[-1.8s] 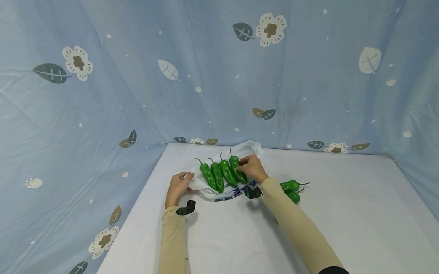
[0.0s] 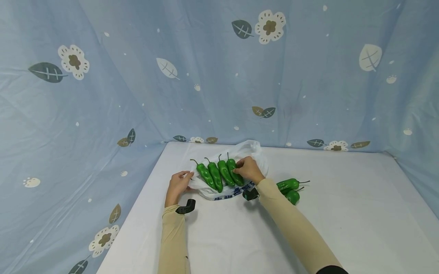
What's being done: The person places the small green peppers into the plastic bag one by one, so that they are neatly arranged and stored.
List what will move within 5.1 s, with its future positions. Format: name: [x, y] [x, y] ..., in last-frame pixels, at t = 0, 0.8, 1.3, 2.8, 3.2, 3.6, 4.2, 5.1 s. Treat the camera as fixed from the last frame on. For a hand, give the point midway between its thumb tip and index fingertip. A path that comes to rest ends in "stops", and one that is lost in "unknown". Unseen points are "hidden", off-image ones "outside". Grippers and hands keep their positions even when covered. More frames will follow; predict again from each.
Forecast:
small green pepper: [292, 199] [292, 199] [292, 199] [292, 199] [292, 199] [292, 199] [289, 210] [290, 211]
right hand: [233, 169] [233, 161] [241, 159] [288, 174] [297, 183] [299, 190] [296, 196] [294, 200]

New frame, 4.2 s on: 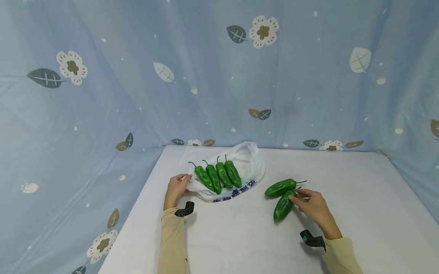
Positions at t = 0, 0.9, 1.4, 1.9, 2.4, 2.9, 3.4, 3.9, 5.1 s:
small green pepper: [284, 205] [284, 206] [286, 206] [289, 206] [290, 205] [289, 202] [288, 198] [283, 189] [273, 174]
right hand: [293, 196] [292, 200] [292, 199] [295, 196] [295, 195] [294, 192] [293, 186] [289, 177] [279, 162]

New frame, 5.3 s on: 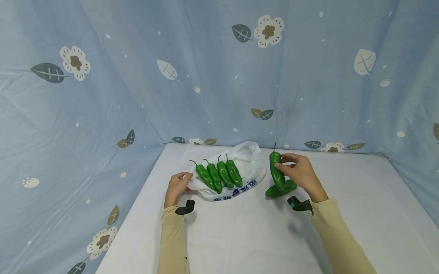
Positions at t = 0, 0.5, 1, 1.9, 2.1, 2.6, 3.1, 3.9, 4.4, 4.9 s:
small green pepper: [276, 171] [270, 167] [262, 163] [251, 162] [249, 162] [245, 164] [244, 166] stops
right hand: [278, 161] [270, 157] [262, 153] [248, 154] [246, 154] [242, 156] [240, 159] [241, 161] stops

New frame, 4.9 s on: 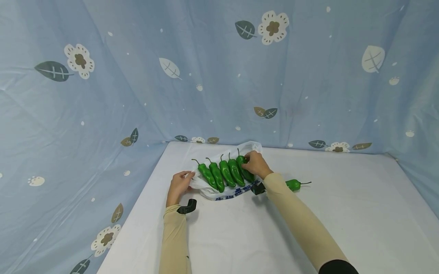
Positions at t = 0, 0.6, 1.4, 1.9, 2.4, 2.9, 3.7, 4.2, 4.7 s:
right hand: [242, 162] [241, 163] [242, 161] [244, 157] [248, 154] [255, 154] [267, 156] [279, 159] [290, 164]

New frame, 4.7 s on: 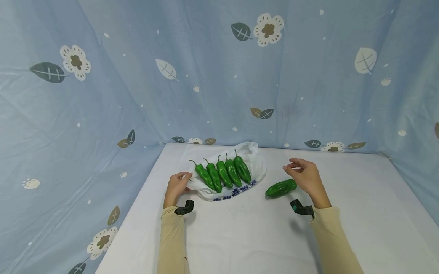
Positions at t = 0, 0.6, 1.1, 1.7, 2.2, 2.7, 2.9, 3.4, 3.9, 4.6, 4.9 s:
right hand: [287, 163] [295, 171] [297, 177] [298, 181] [295, 184] [289, 183] [288, 183] [287, 182] stops

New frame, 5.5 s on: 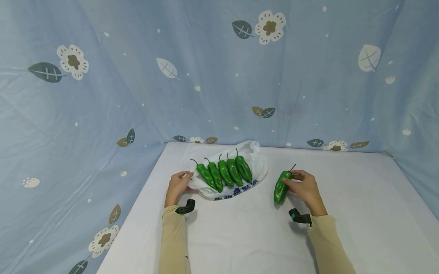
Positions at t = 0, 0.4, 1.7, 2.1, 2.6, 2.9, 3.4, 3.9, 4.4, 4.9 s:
small green pepper: [282, 186] [282, 184] [277, 163] [273, 159] [266, 155] [262, 155] [257, 155] [254, 158] [253, 161] [253, 162]
right hand: [287, 177] [287, 173] [280, 151] [276, 147] [267, 143] [262, 143] [255, 144] [250, 147] [249, 151] [249, 153]

